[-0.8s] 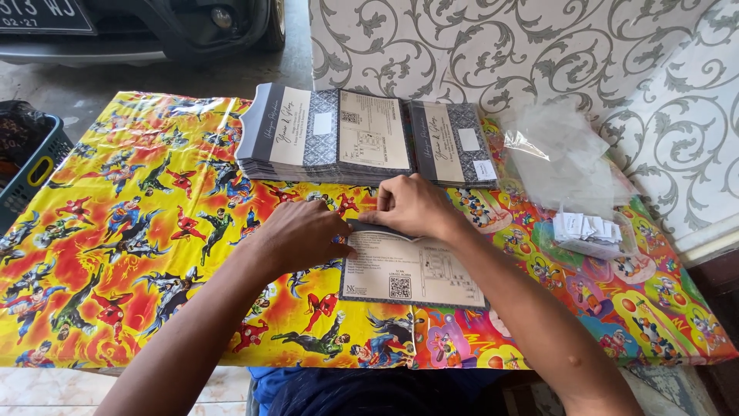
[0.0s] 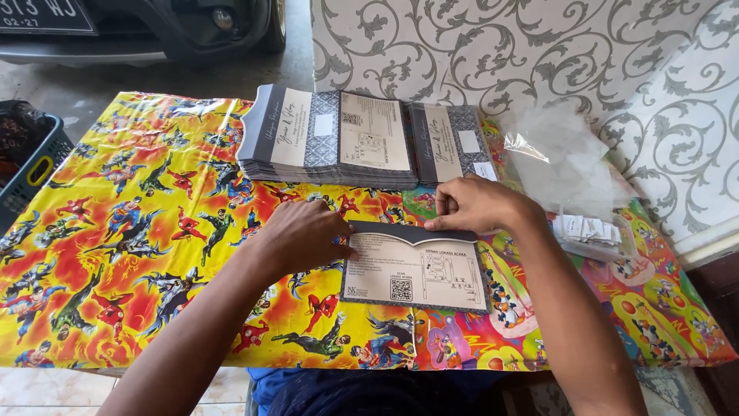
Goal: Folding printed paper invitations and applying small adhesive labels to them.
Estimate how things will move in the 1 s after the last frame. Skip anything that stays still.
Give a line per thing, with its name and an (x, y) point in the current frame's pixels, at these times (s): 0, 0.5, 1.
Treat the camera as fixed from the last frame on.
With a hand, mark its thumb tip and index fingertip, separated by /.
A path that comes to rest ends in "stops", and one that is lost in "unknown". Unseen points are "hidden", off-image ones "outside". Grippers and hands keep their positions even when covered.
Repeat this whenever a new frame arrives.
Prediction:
left hand: (357, 254)/(350, 237) (357, 245)/(351, 227) (359, 246)/(362, 215)
right hand: (432, 228)/(444, 221) (441, 239)/(447, 224) (447, 236)/(457, 220)

